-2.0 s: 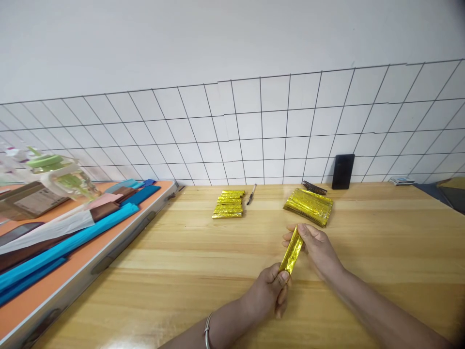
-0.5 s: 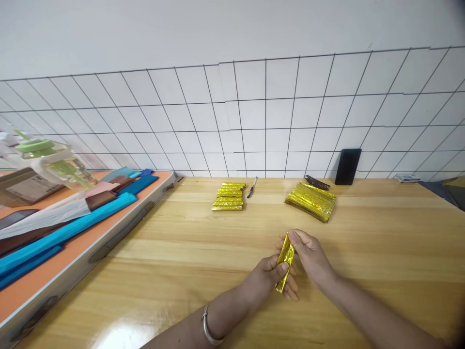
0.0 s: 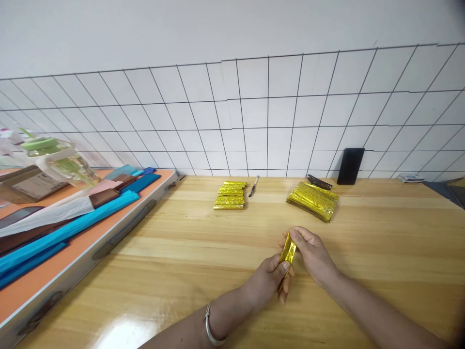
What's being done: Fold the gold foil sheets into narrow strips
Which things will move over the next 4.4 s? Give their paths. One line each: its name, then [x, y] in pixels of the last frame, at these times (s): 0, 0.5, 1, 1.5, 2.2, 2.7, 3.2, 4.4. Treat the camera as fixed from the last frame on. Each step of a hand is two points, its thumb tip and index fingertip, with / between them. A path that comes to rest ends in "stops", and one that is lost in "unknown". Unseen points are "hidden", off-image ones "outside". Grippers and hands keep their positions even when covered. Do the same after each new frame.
folded gold foil sheet: [286, 258] [285, 253] [289, 248] [291, 248] [283, 243] [284, 242] [284, 243] [285, 236]
left hand: [292, 261]/[292, 274] [289, 258]/[290, 270] [292, 263]/[291, 271] [292, 263]/[291, 275] [287, 257]/[287, 269] [287, 257]/[288, 269] [287, 258]/[290, 270] [279, 252]/[274, 252]
right hand: [293, 231]/[286, 235] [289, 235]/[284, 241] [296, 231]/[291, 235] [298, 230]/[292, 234] [283, 245]/[278, 247] [291, 237]/[279, 243] [289, 238]/[280, 244] [286, 240]/[281, 242]

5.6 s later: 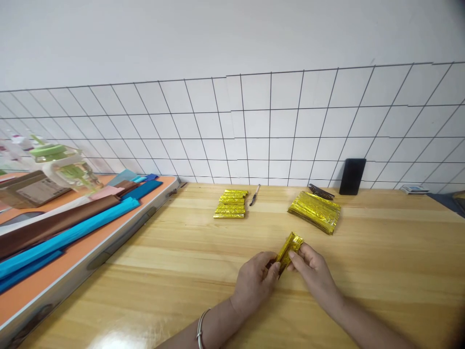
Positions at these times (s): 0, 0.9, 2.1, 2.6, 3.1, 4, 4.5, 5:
folded gold foil sheet: [288, 253] [281, 258] [284, 276] [286, 275] [284, 265] [286, 271] [288, 276] [288, 277]
left hand: [277, 265]/[281, 263] [273, 263]/[276, 245] [270, 263]/[271, 259] [277, 262]/[271, 261] [273, 257]/[271, 260] [273, 256]/[274, 256] [273, 261]/[274, 261] [272, 260]/[271, 260]
right hand: [290, 252]/[286, 253] [284, 264]/[280, 264] [283, 267]/[279, 268] [285, 268]/[277, 249] [288, 262]/[284, 253] [290, 264]/[283, 259] [291, 267]/[283, 263] [289, 265]/[284, 264]

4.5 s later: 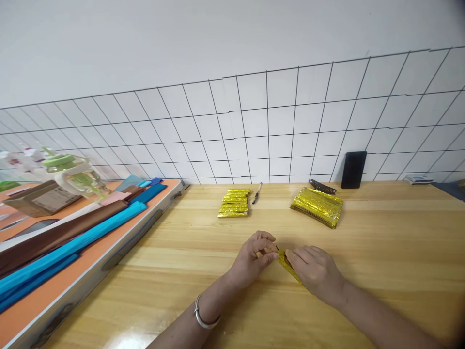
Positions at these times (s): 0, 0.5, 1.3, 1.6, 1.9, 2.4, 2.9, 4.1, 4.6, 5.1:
folded gold foil sheet: [292, 269] [292, 270] [291, 272] [290, 276] [287, 270] [285, 257] [286, 255] [286, 241] [294, 242] [289, 265]
left hand: [277, 255]/[278, 254] [276, 254]/[275, 254] [276, 250]/[272, 255] [277, 250]/[274, 255] [277, 247]/[274, 253] [281, 254]/[280, 243] [282, 259]/[280, 248] [270, 244]/[267, 238] [279, 252]/[273, 250] [288, 265]/[281, 263]
right hand: [294, 260]/[287, 256] [293, 258]/[288, 257] [295, 265]/[286, 258] [290, 265]/[285, 263] [288, 264]/[283, 262] [291, 259]/[286, 257] [291, 258]/[286, 256] [300, 240]/[306, 221] [300, 243]/[301, 228] [290, 255]/[286, 250]

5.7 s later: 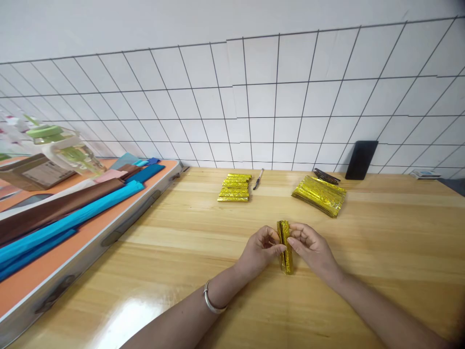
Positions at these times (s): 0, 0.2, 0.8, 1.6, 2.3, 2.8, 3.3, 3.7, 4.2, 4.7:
folded gold foil sheet: [286, 246] [287, 247] [287, 251] [283, 251] [284, 247] [294, 229] [291, 224] [287, 224] [289, 228] [288, 237]
left hand: [286, 248]/[277, 244] [288, 248]/[278, 244] [289, 250]/[281, 249] [286, 248]/[280, 244] [284, 242]/[281, 240] [284, 241]/[275, 235] [274, 234]/[272, 233] [271, 230]/[270, 226] [273, 229]/[270, 227] [276, 234]/[273, 231]
right hand: [290, 239]/[288, 228] [292, 241]/[292, 219] [294, 243]/[290, 224] [292, 238]/[289, 223] [291, 236]/[291, 220] [308, 222]/[313, 213] [305, 227]/[311, 217] [299, 229]/[304, 215] [300, 232]/[295, 224] [297, 239]/[288, 232]

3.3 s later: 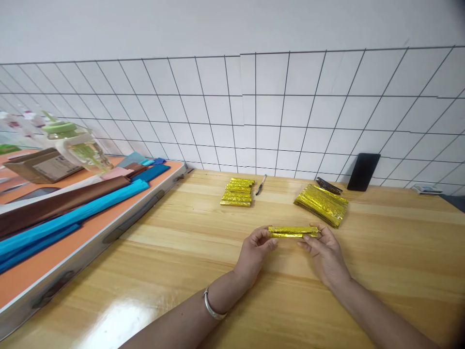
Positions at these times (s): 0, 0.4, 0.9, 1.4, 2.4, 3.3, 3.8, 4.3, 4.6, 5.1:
folded gold foil sheet: [294, 232] [290, 232] [292, 236] [291, 245] [290, 246] [286, 249] [287, 246] [283, 229] [284, 229] [289, 231]
left hand: [277, 241]/[275, 240] [274, 237]/[273, 233] [277, 236]/[273, 234] [279, 241]/[276, 238] [276, 239]/[277, 237] [274, 236]/[273, 226] [276, 239]/[277, 231] [264, 228]/[262, 219] [265, 229]/[264, 221] [274, 235]/[273, 231]
right hand: [308, 236]/[314, 226] [302, 238]/[307, 224] [302, 241]/[298, 232] [299, 248]/[291, 240] [297, 251]/[288, 242] [294, 256]/[285, 245] [295, 252]/[287, 242] [302, 238]/[306, 231] [302, 237]/[306, 228] [307, 233]/[315, 229]

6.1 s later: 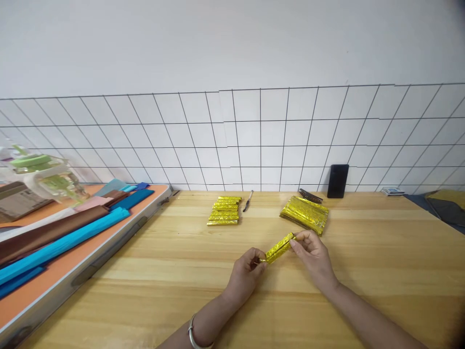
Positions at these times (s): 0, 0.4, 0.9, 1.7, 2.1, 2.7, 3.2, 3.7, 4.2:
folded gold foil sheet: [279, 248] [278, 249] [278, 251] [276, 257] [278, 259] [277, 259] [279, 259] [280, 260] [281, 264]
left hand: [267, 265]/[264, 263] [267, 267]/[267, 259] [267, 269]/[272, 256] [273, 266]/[273, 259] [278, 258]/[276, 253] [276, 255]/[275, 256] [274, 256]/[277, 258] [275, 259]/[278, 261] [276, 259]/[279, 262]
right hand: [294, 242]/[297, 240] [293, 242]/[295, 242] [292, 242]/[293, 243] [286, 251]/[286, 250] stops

